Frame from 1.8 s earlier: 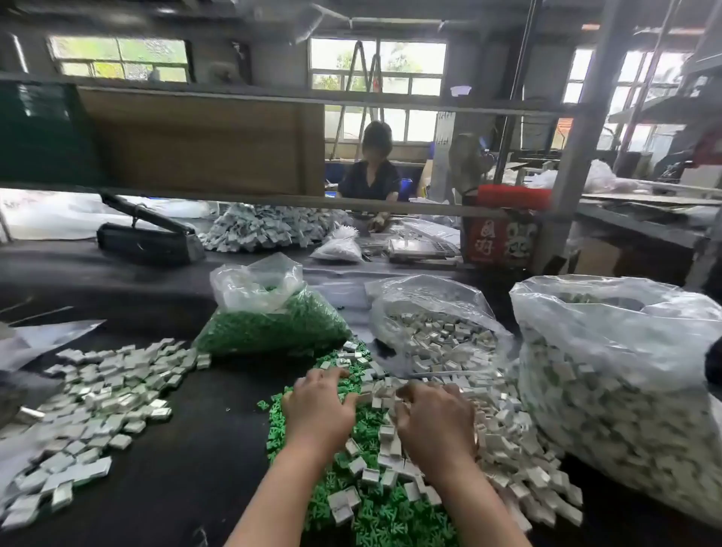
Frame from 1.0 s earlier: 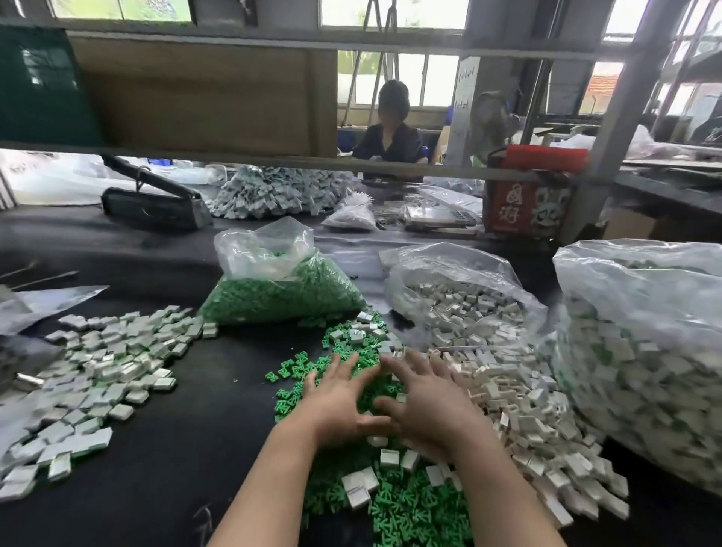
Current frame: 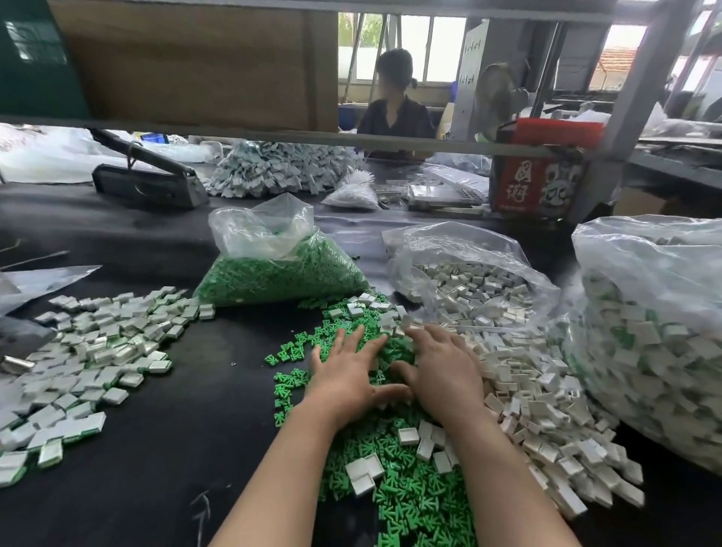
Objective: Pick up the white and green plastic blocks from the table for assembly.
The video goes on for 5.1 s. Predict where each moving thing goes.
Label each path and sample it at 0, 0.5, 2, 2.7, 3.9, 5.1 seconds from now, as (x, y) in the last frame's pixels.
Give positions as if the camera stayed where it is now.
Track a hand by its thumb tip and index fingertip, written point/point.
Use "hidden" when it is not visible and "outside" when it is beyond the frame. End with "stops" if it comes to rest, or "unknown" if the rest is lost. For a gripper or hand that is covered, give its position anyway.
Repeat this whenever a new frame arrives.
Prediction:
small white plastic block: hidden hidden (355, 328) (374, 324) (378, 314) (382, 316)
left hand: (414, 389)/(385, 331) (375, 344)/(377, 338) (359, 327)/(356, 323) (378, 326)/(375, 322) (381, 320)/(381, 313) (379, 318)/(378, 305)
right hand: (392, 358)/(408, 322) (418, 334)/(424, 327) (378, 350)/(381, 347) (404, 321)/(402, 319) (404, 315)/(402, 304) (398, 313)/(400, 309)

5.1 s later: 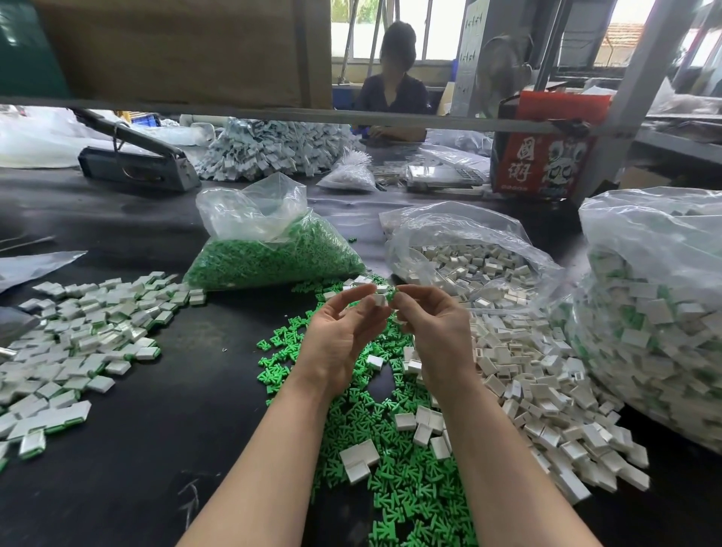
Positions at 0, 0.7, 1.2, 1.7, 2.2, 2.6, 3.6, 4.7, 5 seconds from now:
small green plastic clip: (390, 297) (390, 295) (388, 297) (386, 297) (383, 299) (386, 296) (385, 295) (376, 298) (385, 297)
left hand: (374, 301)/(374, 288) (378, 307)/(380, 294) (376, 304)/(381, 296) (374, 303)/(379, 297) (371, 299)/(377, 304) (375, 303)/(382, 303) (375, 300)/(385, 301) (368, 300)/(376, 296) (377, 298)/(385, 295)
right hand: (395, 296)/(397, 291) (395, 296)/(397, 292) (392, 297)/(393, 294) (391, 298)/(392, 294) (389, 299)/(390, 293) (393, 296)/(392, 294) (390, 295)/(389, 298) (381, 298)/(373, 304) (388, 292)/(364, 315)

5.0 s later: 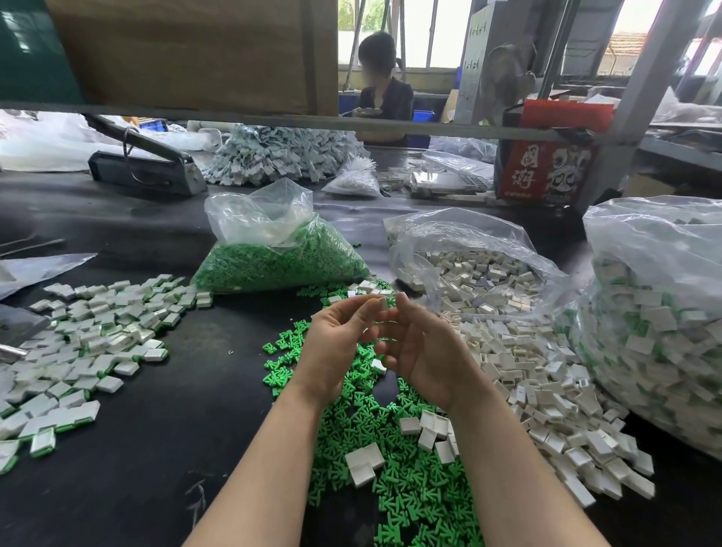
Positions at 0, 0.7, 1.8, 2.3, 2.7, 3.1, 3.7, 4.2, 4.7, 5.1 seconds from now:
small green plastic clip: (390, 301) hidden (385, 320) (381, 321) (382, 322) hidden hidden hidden hidden hidden
left hand: (382, 302)/(390, 299) (378, 307)/(383, 318) (384, 320)/(401, 330) (381, 324)/(395, 334) (380, 321)/(394, 334) (374, 313)/(376, 336) (378, 323)/(392, 329) (377, 314)/(375, 338) (376, 322)/(383, 340) (376, 323)/(383, 342)
right hand: (393, 296)/(369, 318) (391, 305)/(382, 321) (386, 318)/(385, 334) (381, 322)/(381, 340) (385, 318)/(386, 336) (382, 311)/(381, 333) (380, 321)/(377, 337) (379, 314)/(384, 337) (380, 318)/(380, 344) (379, 318)/(380, 344)

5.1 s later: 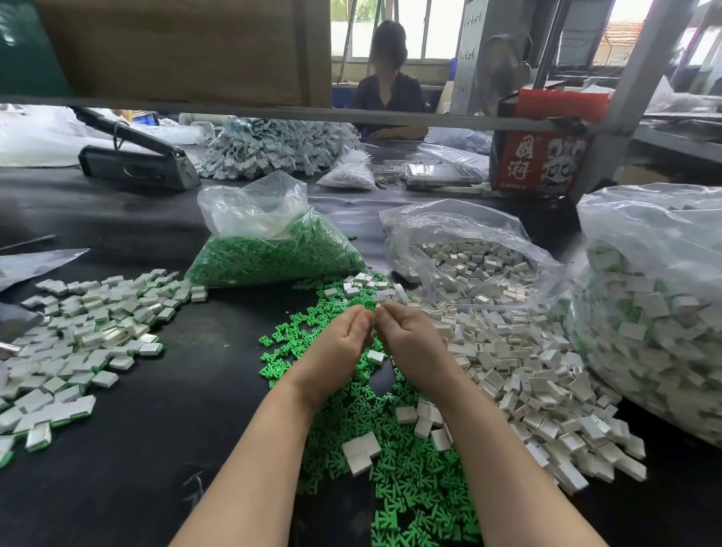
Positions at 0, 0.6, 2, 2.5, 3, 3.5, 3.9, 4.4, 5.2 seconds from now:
left hand: (372, 314)/(379, 332) (368, 311)/(369, 332) (379, 297)/(394, 294) (383, 296)/(391, 294) (376, 302)/(391, 296) stops
right hand: (375, 308)/(375, 334) (375, 307)/(380, 330) (388, 282)/(364, 319) (384, 288)/(361, 305) (378, 294)/(354, 307) (375, 291)/(353, 308) (376, 293)/(358, 310) stops

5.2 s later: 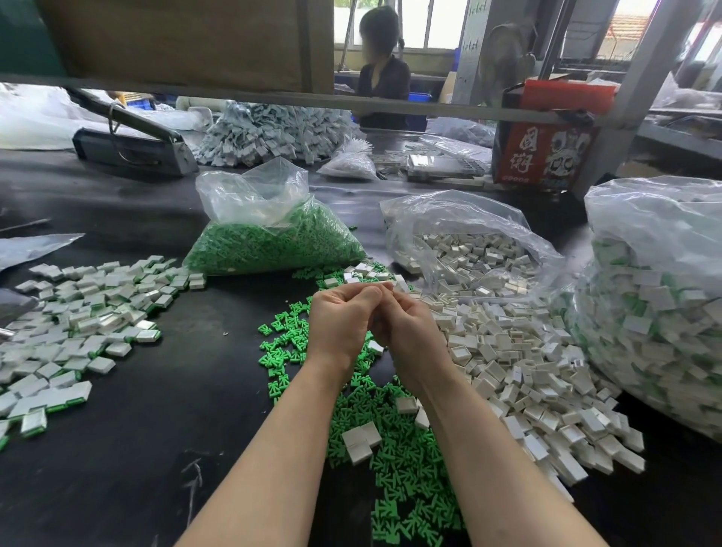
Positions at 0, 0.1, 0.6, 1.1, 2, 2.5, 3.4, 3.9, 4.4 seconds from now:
right hand: (373, 287)/(360, 304) (374, 286)/(361, 303) (374, 288)/(356, 300) (370, 292)/(354, 303) (399, 266)/(371, 294) (389, 273)/(368, 298) (375, 286)/(361, 306) (376, 285)/(382, 326) (374, 288)/(373, 331)

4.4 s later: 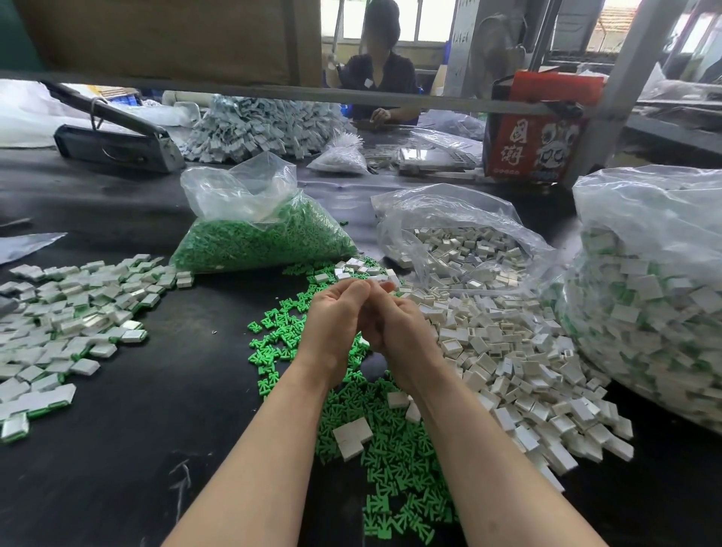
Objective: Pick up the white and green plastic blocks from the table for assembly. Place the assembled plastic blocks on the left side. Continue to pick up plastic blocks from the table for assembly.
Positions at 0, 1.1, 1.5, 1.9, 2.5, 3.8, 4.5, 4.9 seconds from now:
small white plastic block: hidden hidden hidden hidden hidden (345, 278) (359, 272) (361, 276)
left hand: (372, 285)/(395, 291) (263, 284)/(258, 284) (165, 317)/(160, 320) (329, 290)/(330, 278) (350, 325)/(342, 318) (359, 284)/(352, 273) (362, 278)/(361, 271) (364, 282)/(362, 277)
right hand: (363, 282)/(363, 326) (414, 263)/(402, 294) (418, 293)/(423, 300) (387, 311)/(385, 304) (366, 330)/(363, 317) (379, 282)/(377, 272) (377, 275)/(376, 266) (369, 278)/(367, 270)

